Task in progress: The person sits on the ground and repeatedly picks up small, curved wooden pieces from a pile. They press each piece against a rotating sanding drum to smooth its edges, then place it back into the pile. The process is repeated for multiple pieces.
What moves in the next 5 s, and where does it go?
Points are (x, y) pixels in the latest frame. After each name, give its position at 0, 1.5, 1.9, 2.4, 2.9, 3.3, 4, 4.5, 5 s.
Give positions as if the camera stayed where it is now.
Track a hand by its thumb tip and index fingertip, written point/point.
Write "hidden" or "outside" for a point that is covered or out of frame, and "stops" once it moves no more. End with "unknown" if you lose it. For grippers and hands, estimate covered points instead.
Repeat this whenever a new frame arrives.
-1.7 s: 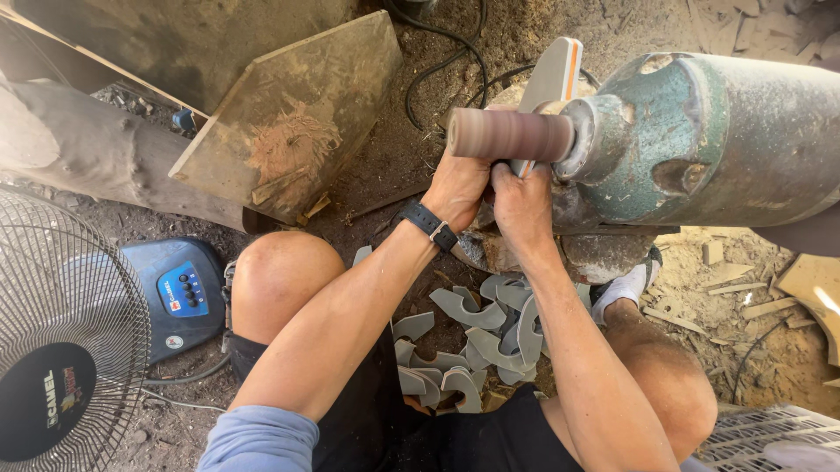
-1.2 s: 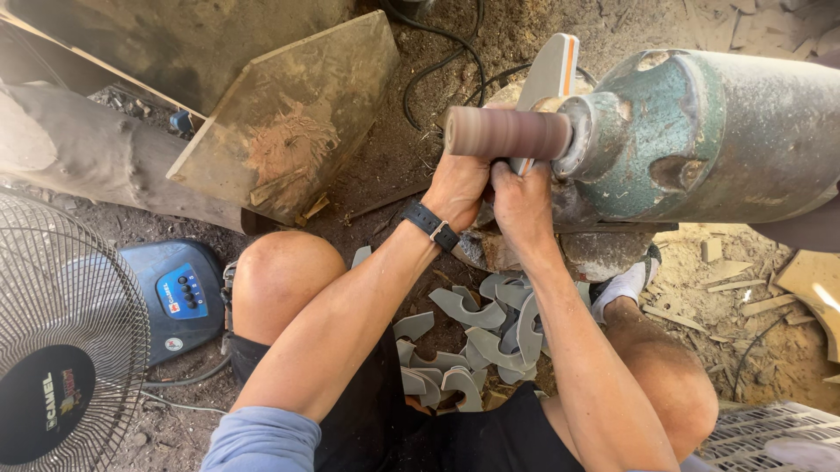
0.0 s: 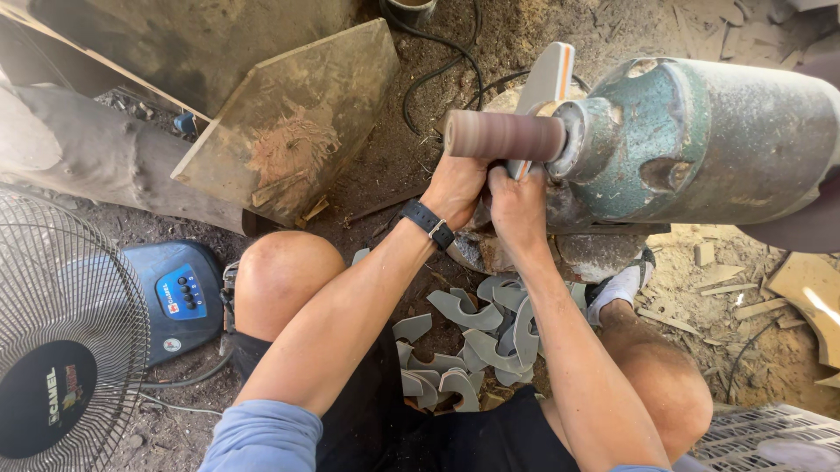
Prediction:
curved grey wooden piece with orange-striped edge: (538, 105) (518, 141) (514, 172) (520, 165) (516, 182) (520, 181) (526, 166) (501, 176) (471, 218)
left hand: (505, 138)/(509, 129) (497, 123)/(504, 108) (498, 145)/(510, 138) (507, 143)/(515, 131) (501, 159)/(517, 152) (499, 163)/(517, 157) (504, 141)/(518, 138) (482, 163)/(493, 154) (470, 211)/(475, 196)
right hand: (498, 168)/(490, 165) (512, 178)/(531, 169) (514, 198)/(529, 190) (515, 196)/(532, 187) (514, 208)/(530, 202) (519, 205)/(536, 204) (520, 188)/(536, 186) (522, 203)/(534, 206) (508, 219)/(515, 176)

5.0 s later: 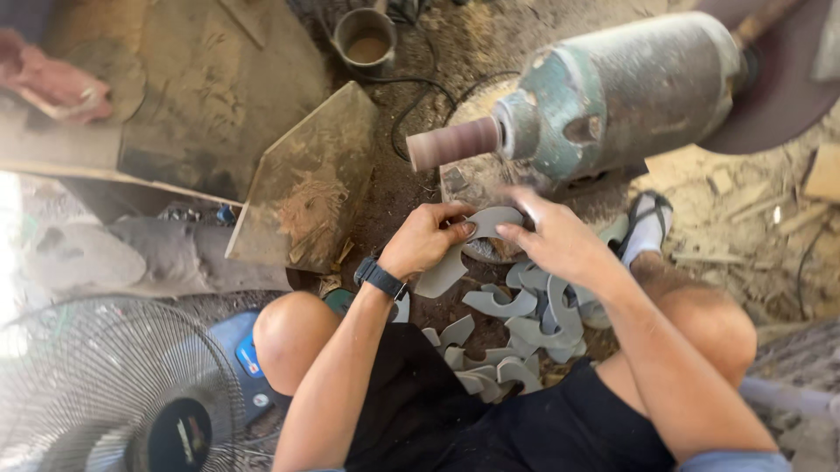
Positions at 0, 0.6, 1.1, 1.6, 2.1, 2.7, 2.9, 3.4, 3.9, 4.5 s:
curved grey wooden piece with orange-striped edge: (470, 233) (439, 175) (454, 158) (453, 128) (445, 125) (446, 275) (495, 323) (552, 300) (543, 333) (543, 333)
curved grey wooden piece with orange-striped edge: (400, 308) (400, 308) (400, 308) (400, 308) (400, 308) (400, 308) (400, 308) (395, 303) (431, 285) (428, 219)
left hand: (471, 229)/(474, 215) (429, 182)/(420, 165) (459, 173)/(460, 155) (480, 164)/(477, 155) (479, 159)/(477, 151) (432, 227)/(434, 222) (399, 276)/(404, 263) (400, 316)/(391, 307) (422, 245)/(424, 248) (439, 201)/(448, 201)
right hand: (502, 228)/(501, 191) (513, 212)/(511, 208) (476, 212)/(471, 214) (474, 192)/(477, 206) (475, 191)/(477, 204) (488, 299)/(503, 302) (536, 335)/(546, 326) (577, 319)/(595, 295) (492, 316)/(495, 267) (463, 242)/(463, 241)

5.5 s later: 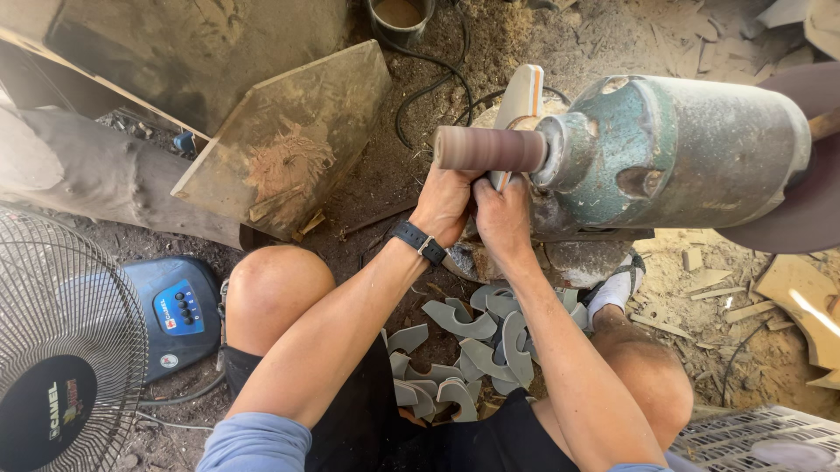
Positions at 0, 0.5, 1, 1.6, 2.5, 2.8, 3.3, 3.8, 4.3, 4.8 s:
curved grey wooden piece with orange-striped edge: (517, 121) (508, 121) (510, 121) (501, 124) (513, 123) (512, 122) (494, 139) (467, 203) (467, 199) (445, 228)
left hand: (489, 153)/(488, 145) (489, 157)/(487, 148) (488, 156)/(488, 149) (484, 167)/(494, 167) (488, 156)/(490, 153) (487, 154)/(492, 149) (487, 169)/(500, 167) (478, 155)/(486, 145) (483, 156)/(491, 146) (481, 179)/(491, 177)
right hand: (480, 181)/(477, 188) (484, 181)/(477, 182) (483, 180)/(473, 179) (483, 191)/(476, 196) (484, 182)/(477, 187) (484, 179)/(479, 174) (483, 202)/(487, 213) (485, 211)/(503, 212) (491, 203)/(510, 211) (490, 225)/(509, 228)

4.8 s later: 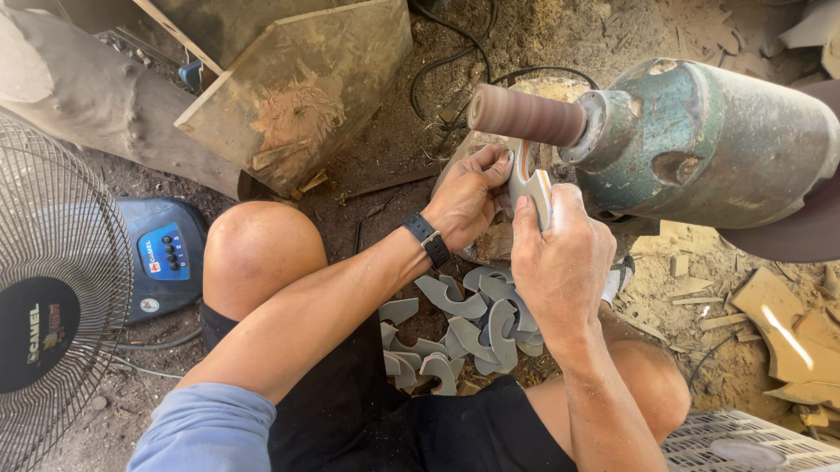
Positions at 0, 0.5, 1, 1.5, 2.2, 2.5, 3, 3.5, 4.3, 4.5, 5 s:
curved grey wooden piece with orange-striped edge: (524, 177) (537, 169) (528, 179) (531, 173) (528, 183) (493, 197) (492, 205) (516, 180) (528, 138) (531, 141) (514, 169)
left hand: (507, 157)/(518, 156) (518, 150)/(527, 138) (513, 157)/(528, 151) (513, 162)/(529, 151) (512, 169)/(529, 167) (487, 182)/(494, 173) (475, 179)/(476, 177) (496, 138)/(506, 122) (513, 128)/(521, 120) (512, 128)/(521, 115) (495, 140)/(501, 131)
right hand: (523, 198)/(541, 204) (530, 188)/(545, 188) (524, 196)/(537, 198) (526, 186)/(541, 194) (523, 204)/(536, 208) (517, 226)/(518, 242) (530, 227)/(529, 214) (494, 196)/(493, 200) (505, 164)/(503, 173) (507, 163)/(503, 171) (495, 187)/(503, 196)

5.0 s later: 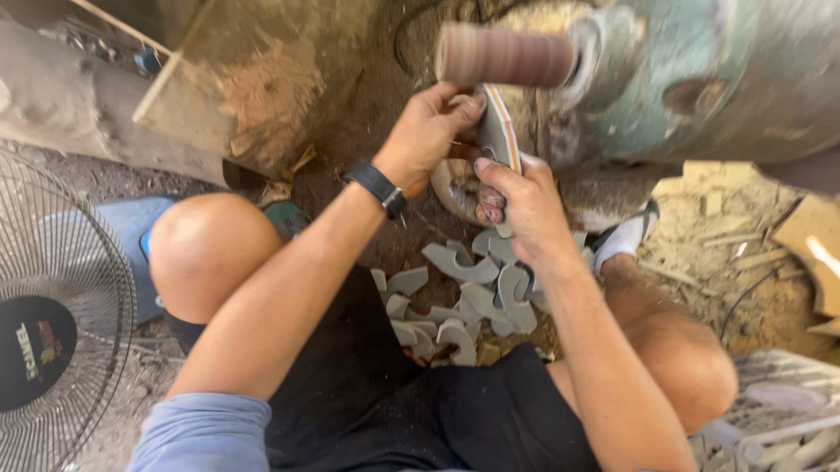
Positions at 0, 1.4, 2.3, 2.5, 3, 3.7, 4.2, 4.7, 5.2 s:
curved grey wooden piece with bright orange stripe: (379, 279) (419, 237) (531, 32) (540, 31) (544, 30) (541, 29) (539, 26) (526, 28) (520, 38)
left hand: (478, 107)/(485, 95) (422, 206)/(423, 181) (492, 93)/(507, 92) (497, 79)/(500, 78) (499, 67)/(507, 61) (500, 72)/(504, 61) (500, 79)/(503, 78) (493, 87)/(507, 92) (490, 98)/(510, 88)
right hand: (478, 160)/(488, 170) (435, 277)/(438, 254) (482, 127)/(486, 131) (483, 111)/(483, 128) (489, 106)/(480, 119) (490, 104)/(482, 111) (489, 115)/(487, 127) (488, 127)/(493, 141) (487, 139)/(493, 148)

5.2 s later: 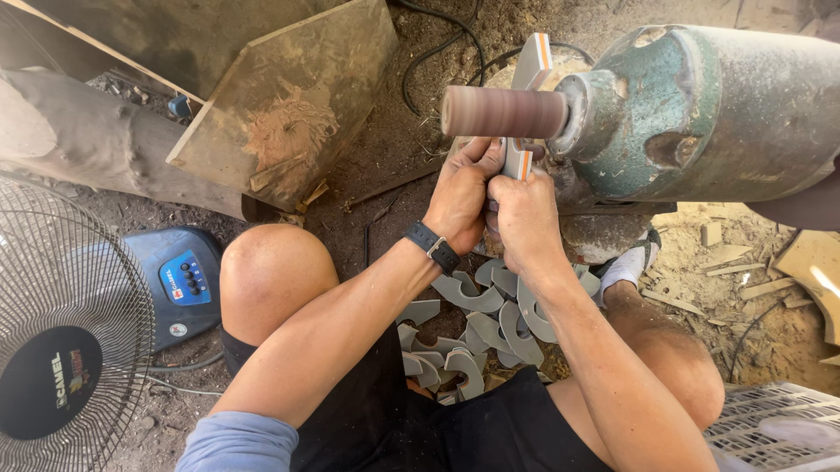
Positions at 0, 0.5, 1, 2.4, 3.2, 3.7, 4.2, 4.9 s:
curved grey wooden piece with bright orange stripe: (525, 100) (545, 85) (540, 79) (509, 164) (508, 172) (520, 142) (507, 174) (477, 231)
left hand: (497, 147)/(516, 138) (508, 123)/(510, 115) (506, 124)/(513, 120) (494, 133)/(505, 130) (488, 153)/(501, 137) (503, 117)/(514, 108) (490, 148)/(503, 129) (486, 210)/(489, 206)
right hand: (496, 188)/(503, 197) (500, 157)/(493, 163) (500, 163)/(498, 175) (500, 195)/(520, 200) (502, 198)/(525, 208) (507, 181)/(523, 182) (499, 201)/(519, 208) (523, 214)/(519, 197)

